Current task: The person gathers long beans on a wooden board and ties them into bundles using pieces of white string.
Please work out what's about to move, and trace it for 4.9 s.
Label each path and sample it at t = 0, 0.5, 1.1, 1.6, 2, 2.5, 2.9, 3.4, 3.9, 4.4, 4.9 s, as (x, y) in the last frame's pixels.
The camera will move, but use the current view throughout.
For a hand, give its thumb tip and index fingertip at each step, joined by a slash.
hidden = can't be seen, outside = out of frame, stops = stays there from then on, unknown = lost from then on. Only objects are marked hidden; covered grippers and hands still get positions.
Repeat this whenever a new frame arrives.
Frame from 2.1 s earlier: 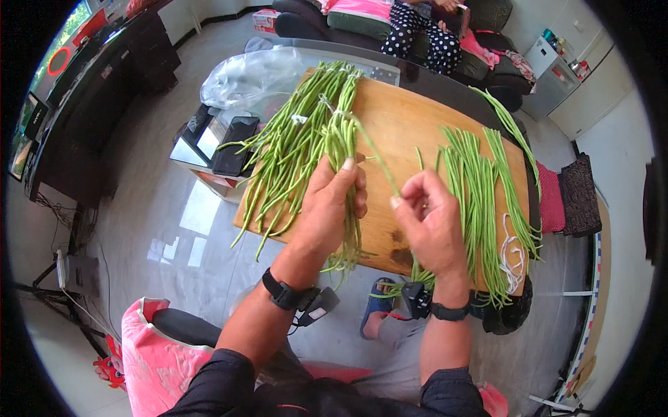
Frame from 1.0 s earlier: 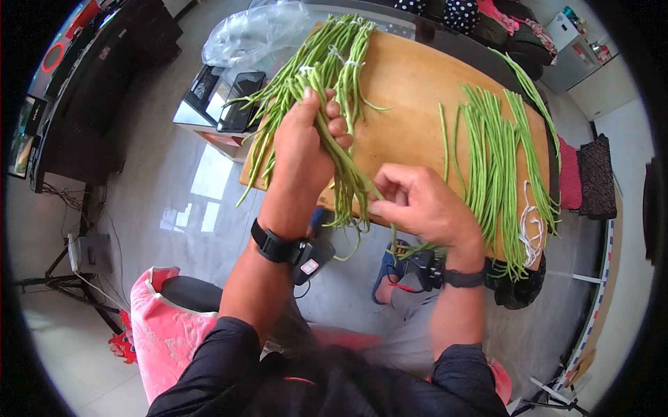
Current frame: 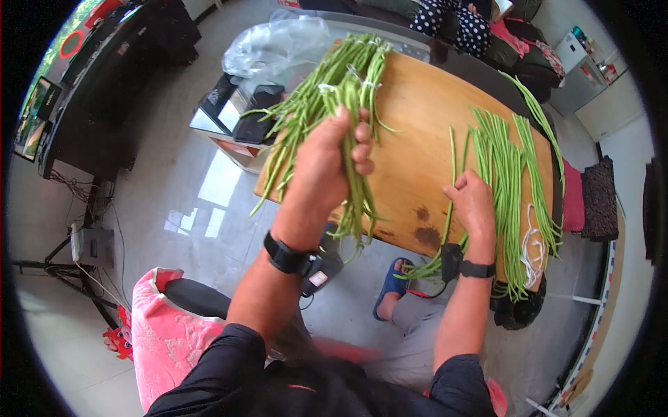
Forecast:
bunch of green long beans: (352, 167) (364, 168) (361, 165) (366, 167) (356, 166) (363, 171) stops
single green long bean: (453, 193) (439, 171) (369, 183) (380, 190) hidden hidden hidden hidden hidden hidden hidden
single green long bean: (464, 162) (464, 162) (464, 162) (464, 162) (464, 162) (461, 177) (455, 183) (430, 164) (378, 178) (378, 180) hidden
left hand: (342, 109)/(365, 116) (367, 122)/(385, 128) (362, 121)/(380, 126) (369, 124)/(386, 128) (352, 116)/(370, 117) (365, 122)/(383, 127) (376, 127)/(390, 131) (378, 131)/(388, 134) unknown
right hand: (448, 188)/(461, 191) (437, 173)/(446, 179) (383, 197)/(397, 200) (389, 203)/(400, 203) (416, 190)/(424, 188) (459, 183)/(466, 185) (452, 174)/(458, 175) (428, 166)/(435, 149) (384, 187)/(390, 169) (385, 198)/(387, 166) (386, 200)/(384, 154)

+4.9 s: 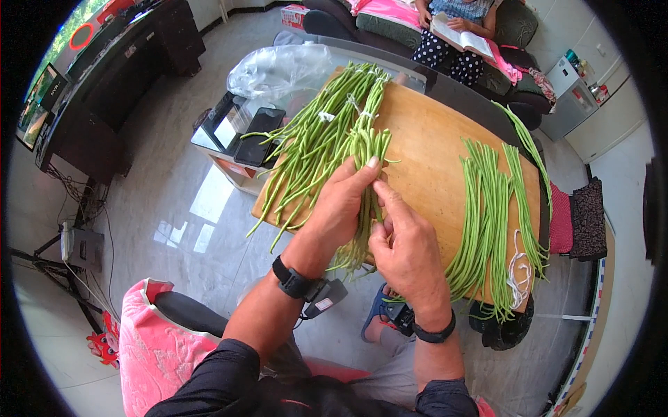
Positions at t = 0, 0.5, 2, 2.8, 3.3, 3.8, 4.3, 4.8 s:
bunch of green long beans: (366, 200) (349, 193) (357, 204) (361, 197) (364, 199) (372, 198) (422, 238) (431, 241)
single green long bean: hidden hidden (471, 205) (385, 213) (385, 214) (382, 217) hidden hidden
left hand: (372, 163)/(381, 160) (353, 154)/(363, 156) (365, 161)/(370, 165) (360, 157)/(371, 153) (363, 156)/(375, 160) (378, 161)/(385, 164) (433, 236)/(446, 236) (445, 250)/(447, 217)
right hand: (382, 227)/(382, 185) (370, 235)/(365, 194) (474, 209)/(479, 211) (383, 226)/(397, 225) (380, 229)/(397, 228) (382, 238)/(396, 233) (446, 241)/(417, 202) (451, 201)/(435, 224)

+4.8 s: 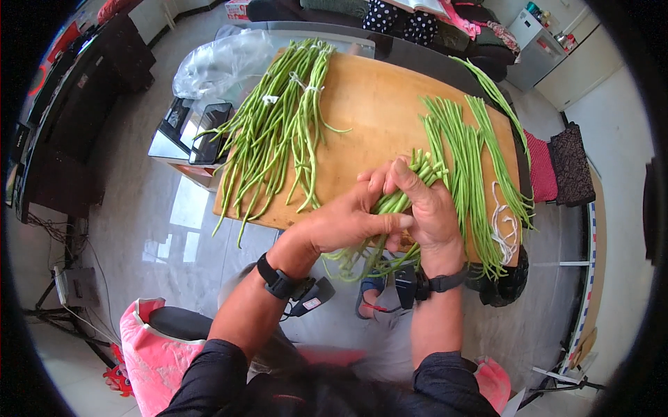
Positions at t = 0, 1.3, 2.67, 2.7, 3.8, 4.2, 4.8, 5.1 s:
bunch of green long beans: (395, 206) (390, 201) (359, 182) (359, 182) (360, 186) (357, 185) stops
piece of white string: hidden hidden (502, 216) (500, 214) (509, 194) (543, 202) (552, 217) (562, 225)
left hand: (412, 214)/(410, 178) (406, 208)/(395, 192) (372, 162)/(372, 185) (372, 162)/(371, 185) (374, 164)/(372, 187) (371, 163)/(368, 185) (362, 158)/(364, 178) (360, 155)/(363, 178)
right hand: (408, 160)/(396, 187) (405, 155)/(395, 178) (488, 198)/(488, 190) (487, 198)/(487, 189) (517, 176)/(523, 176) (562, 183)/(568, 173) (588, 197)/(593, 193) (602, 202)/(607, 199)

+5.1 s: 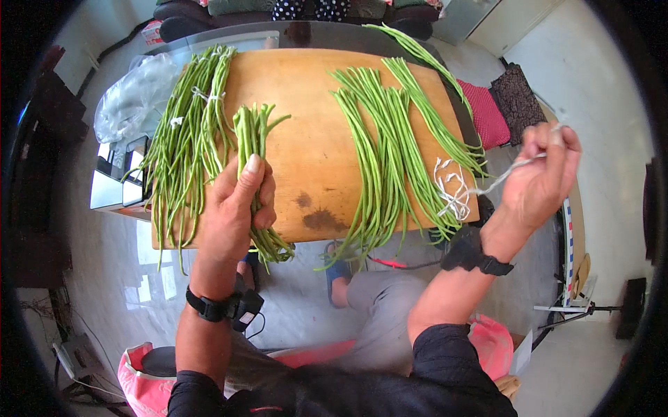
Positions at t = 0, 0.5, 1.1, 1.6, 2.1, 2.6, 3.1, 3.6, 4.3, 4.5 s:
bunch of green long beans: (256, 182) (231, 186) (244, 181) (258, 184) (264, 191) (269, 194) (302, 225) (252, 192) (272, 203) (284, 233)
piece of white string: (514, 169) (290, 170) (277, 173) (296, 175) (301, 170) (302, 173) (324, 192) (263, 188) (290, 192) (310, 223)
left hand: (253, 155)/(266, 177) (212, 150)/(236, 163) (253, 150)/(261, 172) (271, 164)/(281, 183) (287, 179)/(290, 203) (295, 186)/(296, 208) (326, 239)/(313, 230) (265, 209)/(272, 216) (292, 209)/(274, 202) (305, 246)/(296, 224)
right hand: (559, 132)/(565, 127) (291, 170)/(293, 160) (282, 166)/(286, 156) (291, 179)/(297, 174) (301, 167)/(310, 162) (310, 164)/(318, 157) (327, 165)/(325, 160) (293, 177)/(288, 175) (300, 202)/(304, 197) (309, 207)/(314, 200)

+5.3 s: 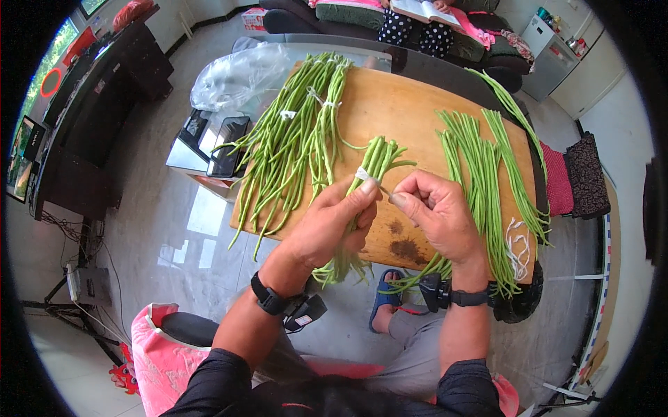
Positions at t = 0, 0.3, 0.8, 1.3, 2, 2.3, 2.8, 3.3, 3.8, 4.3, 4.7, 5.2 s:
bunch of green long beans: (357, 203) (361, 202) (369, 208) (371, 212) (378, 211) (377, 209) (378, 210) (377, 214) (379, 216) (385, 210) (378, 223) (378, 223)
piece of white string: (372, 181) (381, 184) (397, 181) (377, 181) (410, 184) (413, 182) (416, 185) (410, 181) (384, 189) (386, 164) (377, 159) (376, 160)
left hand: (371, 181)/(370, 208) (365, 172)/(379, 191) (369, 170)/(389, 194) (361, 164)/(387, 182) (372, 166)/(389, 192) (371, 167)/(386, 191) (379, 170)/(390, 190) (378, 172)/(392, 200) (378, 173)/(398, 199) (401, 179)/(398, 176) (386, 175)/(382, 164) (384, 174)/(378, 170)
right hand: (396, 197)/(399, 204) (404, 193)/(403, 201) (424, 178)/(418, 192) (411, 179)/(410, 175) (386, 187)/(392, 194) (386, 187)/(391, 195) (395, 192)/(403, 198) (397, 183)/(401, 178) (399, 182)/(397, 179) (406, 167)/(407, 169) (399, 170)/(400, 167) (387, 171)/(389, 168)

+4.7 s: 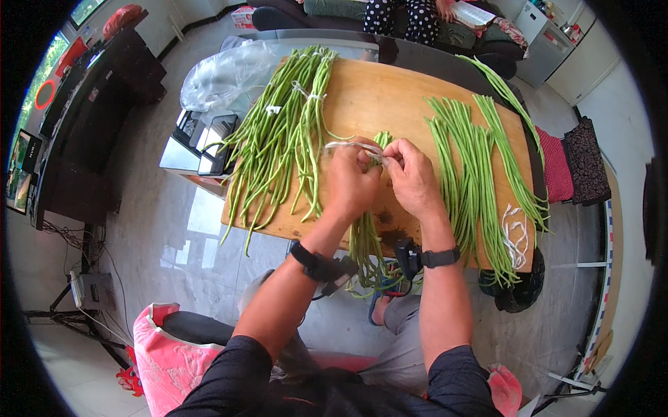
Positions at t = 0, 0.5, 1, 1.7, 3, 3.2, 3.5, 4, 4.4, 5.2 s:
piece of white string: (365, 149) (365, 150) (361, 158) (376, 178) (371, 168) (372, 167) (373, 163) (377, 163) stops
right hand: (389, 158)/(390, 156) (377, 161)/(379, 158) (378, 163)/(377, 161) (377, 165)/(380, 163) (379, 160)/(386, 157) stops

